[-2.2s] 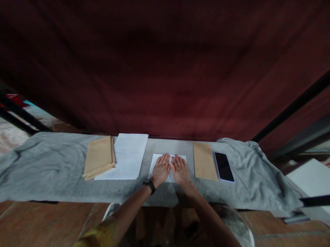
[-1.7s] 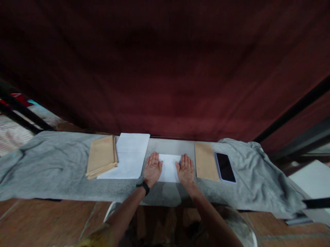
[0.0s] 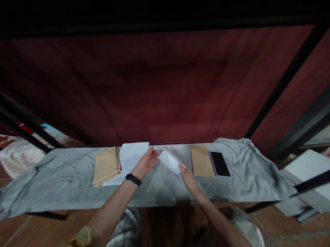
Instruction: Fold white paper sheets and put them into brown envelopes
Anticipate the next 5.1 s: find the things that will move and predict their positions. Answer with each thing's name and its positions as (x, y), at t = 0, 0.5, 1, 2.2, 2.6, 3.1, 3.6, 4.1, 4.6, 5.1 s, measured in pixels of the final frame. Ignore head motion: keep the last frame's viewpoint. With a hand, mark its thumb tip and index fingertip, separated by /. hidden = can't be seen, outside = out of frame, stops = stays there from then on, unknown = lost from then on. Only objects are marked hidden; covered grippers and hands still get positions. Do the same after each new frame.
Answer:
folded white paper sheet: (172, 161) (169, 168) (167, 172) (168, 172) (168, 171) (169, 172) (169, 172) (167, 172) (167, 171) (166, 176)
left hand: (155, 150)/(158, 154) (160, 170)/(160, 165) (155, 170)/(154, 160) (163, 171)/(159, 163) (170, 180)/(169, 171) (167, 182)/(166, 173) (168, 171)/(168, 163) (158, 169)/(156, 161) (162, 165)/(164, 159) (160, 168)/(157, 169)
right hand: (179, 166)/(174, 162) (173, 178)/(167, 187) (174, 170)/(173, 164) (174, 171)/(176, 162) (175, 175)/(177, 165) (178, 175)/(181, 165) (171, 170)/(171, 163) (175, 166)/(179, 159) (171, 175)/(173, 165) (178, 172)/(177, 163)

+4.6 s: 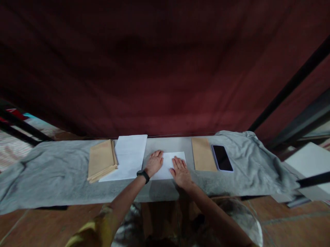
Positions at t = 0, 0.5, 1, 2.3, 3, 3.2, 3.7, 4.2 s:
left hand: (162, 159)/(164, 153) (160, 162)/(157, 163) (157, 171)/(154, 172) (160, 162)/(164, 157) (154, 170)/(155, 166) (155, 168)/(155, 163) (156, 168)/(156, 163) (172, 170)/(171, 161)
right hand: (172, 169)/(173, 159) (179, 166)/(178, 157) (181, 174)/(172, 165) (180, 178)/(172, 172) (178, 168)/(178, 168) (180, 168)/(180, 162) (180, 169)/(178, 163) (177, 170)/(174, 162)

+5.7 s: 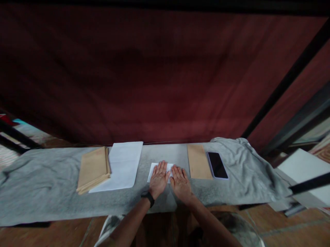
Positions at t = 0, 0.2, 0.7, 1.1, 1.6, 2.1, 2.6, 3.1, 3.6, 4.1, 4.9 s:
folded white paper sheet: (162, 172) (164, 173) (164, 172) (162, 172) (170, 162) (165, 176) stops
left hand: (168, 173)/(167, 164) (160, 173)/(157, 164) (163, 181)/(163, 170) (170, 182)/(172, 176) (167, 165)/(169, 167) (153, 180)/(149, 182) (150, 186)/(150, 180) (163, 183)/(163, 173) (162, 180)/(157, 169) (163, 180)/(157, 170) (161, 177)/(160, 167)
right hand: (172, 178)/(172, 169) (172, 178)/(172, 168) (175, 176)/(174, 168) (180, 175)/(175, 172) (181, 169)/(178, 163) unknown

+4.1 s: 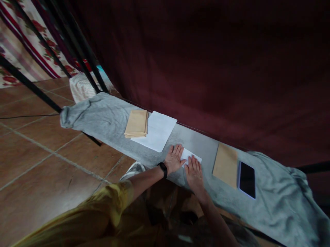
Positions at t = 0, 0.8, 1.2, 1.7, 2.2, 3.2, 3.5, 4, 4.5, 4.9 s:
left hand: (186, 161)/(183, 149) (185, 157)/(186, 148) (183, 154)/(186, 150) (186, 150)/(186, 149) (180, 159)/(182, 161) (185, 160)/(185, 150) (183, 160)/(181, 149) (183, 164)/(186, 156) (181, 177)/(185, 163) (178, 179)/(182, 164)
right hand: (187, 167)/(189, 158) (191, 166)/(196, 158) (196, 165)/(198, 157) (199, 164)/(202, 154) (209, 163)/(206, 155) (191, 165)/(195, 157) (190, 162)/(194, 155) (186, 162)/(188, 154) stops

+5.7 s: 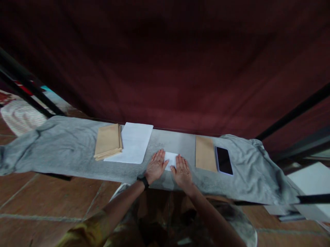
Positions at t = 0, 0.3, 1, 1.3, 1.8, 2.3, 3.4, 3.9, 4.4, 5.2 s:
folded white paper sheet: (170, 161) (171, 161) (168, 161) (167, 161) (173, 154) (180, 156) (169, 162) stops
left hand: (167, 162)/(165, 153) (166, 161)/(164, 151) (162, 160)/(161, 152) (160, 156)/(160, 152) (164, 149)/(164, 150) (173, 160)/(171, 157) (176, 166)/(177, 157) (174, 167)/(176, 158) (173, 171)/(171, 158) (180, 168)/(181, 159)
right hand: (173, 168)/(177, 158) (176, 168)/(181, 158) (174, 168)/(177, 158) (174, 167)/(178, 158) (174, 166)/(173, 156) (184, 160)/(183, 158) (181, 166)/(181, 171) (176, 167)/(175, 159) (175, 170)/(178, 159) (177, 176)/(178, 165)

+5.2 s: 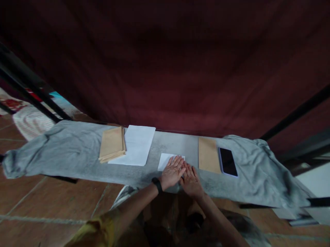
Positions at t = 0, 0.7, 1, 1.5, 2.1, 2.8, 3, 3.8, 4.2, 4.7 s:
folded white paper sheet: (171, 163) (171, 162) (172, 162) (172, 163) (174, 164) (176, 162) (181, 161) (173, 167) stops
left hand: (183, 169)/(184, 160) (183, 167)/(185, 158) (179, 166)/(180, 156) (165, 164)/(163, 155) (171, 160)/(173, 154) (171, 152)/(171, 157) (172, 157)/(172, 154) (183, 166)/(183, 158) (175, 171)/(172, 160) (178, 171)/(175, 161)
right hand: (180, 178)/(181, 167) (180, 185)/(179, 172) (182, 183)/(180, 172) (184, 183)/(180, 172) (184, 178)/(179, 173) (185, 172)/(180, 164) (190, 162)/(184, 165) (184, 168)/(183, 169) stops

